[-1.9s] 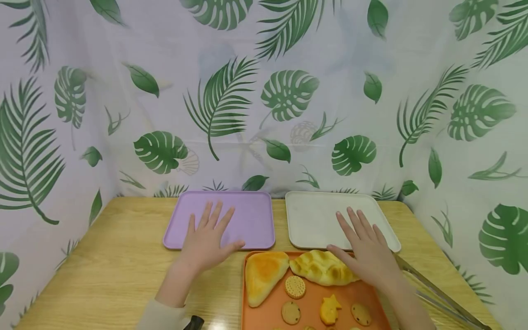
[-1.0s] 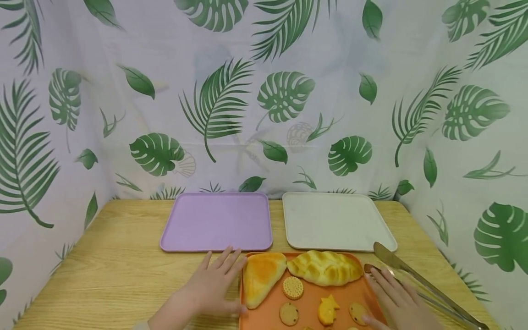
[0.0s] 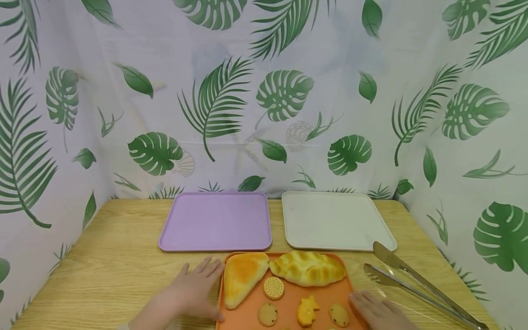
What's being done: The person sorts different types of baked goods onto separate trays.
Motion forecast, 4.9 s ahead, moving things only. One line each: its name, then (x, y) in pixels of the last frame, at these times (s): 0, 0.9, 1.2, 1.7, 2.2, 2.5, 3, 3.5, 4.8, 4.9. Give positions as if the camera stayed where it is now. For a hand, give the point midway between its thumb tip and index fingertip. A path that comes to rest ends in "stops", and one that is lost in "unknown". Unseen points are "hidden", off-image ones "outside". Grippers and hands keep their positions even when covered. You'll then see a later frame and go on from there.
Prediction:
orange tray: (290, 294) (267, 292) stops
metal tongs: (423, 291) (423, 291) (423, 291) (423, 291) (423, 291) (417, 286) (419, 286) (416, 279) (346, 251) (343, 252)
left hand: (237, 280) (216, 277) (214, 282) stops
right hand: (350, 302) (331, 300) (333, 292) (369, 251) (397, 258) (402, 267) (404, 272) (398, 267) (338, 243) (335, 245)

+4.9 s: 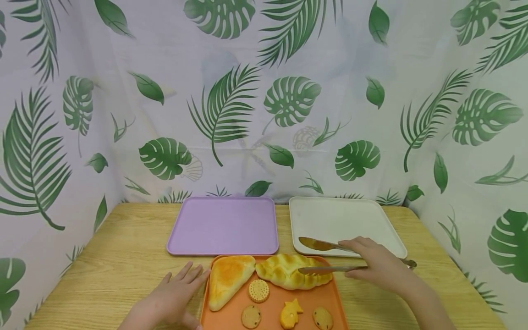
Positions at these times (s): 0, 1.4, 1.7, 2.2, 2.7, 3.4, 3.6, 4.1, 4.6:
metal tongs: (351, 258) (356, 270) (353, 268) (352, 264) (356, 258) (340, 224) (329, 216) (303, 203) (289, 203)
long ridged bread roll: (293, 271) (293, 271) (293, 270) (292, 270) (294, 261) (279, 226) (272, 216) (253, 204) (243, 207)
right hand: (343, 251) (347, 263) (346, 261) (345, 258) (349, 251) (335, 221) (327, 213) (304, 201) (291, 201)

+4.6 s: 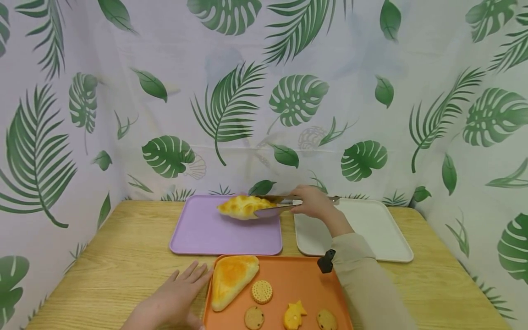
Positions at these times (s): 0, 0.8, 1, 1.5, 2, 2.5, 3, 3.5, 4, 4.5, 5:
metal tongs: (294, 204) (290, 206) (292, 205) (296, 217) (290, 242) (279, 252) (277, 252) (290, 246) (290, 226) (268, 213) (244, 216)
triangular toasted bread: (232, 278) (232, 278) (232, 278) (232, 278) (232, 278) (232, 278) (232, 279) (241, 267) (241, 240) (221, 226) (201, 228)
right hand: (295, 201) (291, 203) (294, 203) (297, 216) (291, 238) (283, 245) (283, 250) (294, 243) (295, 225) (272, 213) (253, 214)

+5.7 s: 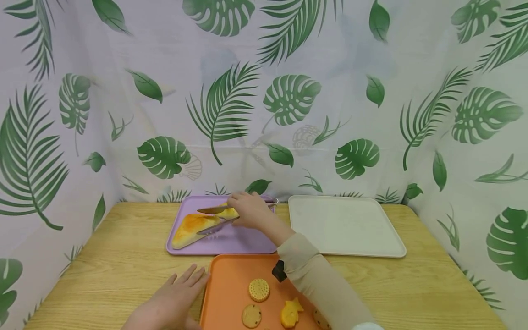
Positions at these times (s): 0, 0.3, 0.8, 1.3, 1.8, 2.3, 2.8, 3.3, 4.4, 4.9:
metal tongs: (233, 213) (240, 212) (268, 215) (290, 233) (295, 259) (296, 269) (293, 270) (301, 261) (365, 218) (390, 216)
round dotted biscuit: (259, 290) (259, 290) (259, 290) (259, 290) (259, 290) (259, 290) (258, 287) (266, 273) (322, 214) (350, 203)
right hand: (242, 211) (249, 211) (271, 214) (290, 230) (295, 252) (296, 264) (293, 264) (300, 256) (355, 215) (378, 210)

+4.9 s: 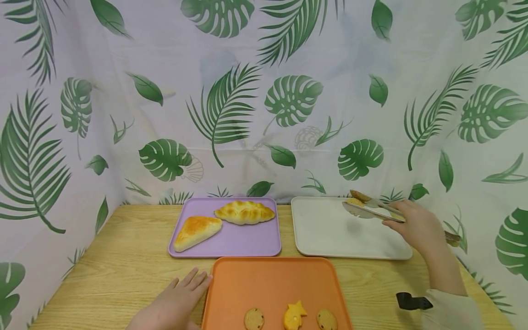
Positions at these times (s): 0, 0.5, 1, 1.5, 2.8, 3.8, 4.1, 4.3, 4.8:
metal tongs: (395, 217) (402, 219) (401, 218) (402, 221) (397, 239) (369, 267) (352, 278) (341, 283) (331, 290)
round dotted biscuit: (354, 204) (366, 203) (368, 205) (371, 207) (369, 211) stops
right hand: (383, 211) (389, 211) (389, 209) (391, 212) (382, 232) (355, 261) (343, 269) (335, 275) (327, 282)

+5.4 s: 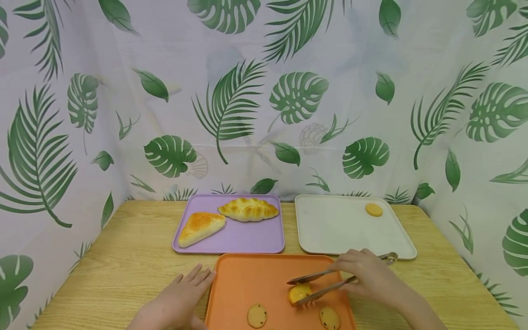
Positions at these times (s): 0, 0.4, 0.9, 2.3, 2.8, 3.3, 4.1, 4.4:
metal tongs: (340, 277) (350, 264) (344, 266) (383, 229) (415, 227) (429, 237) (431, 238) (426, 230)
fish-shaped cookie: (300, 294) (308, 278) (305, 278) (337, 228) (368, 217) (384, 223) (385, 233) (385, 233)
right hand: (336, 271) (343, 260) (339, 259) (373, 225) (401, 222) (412, 229) (413, 229) (408, 223)

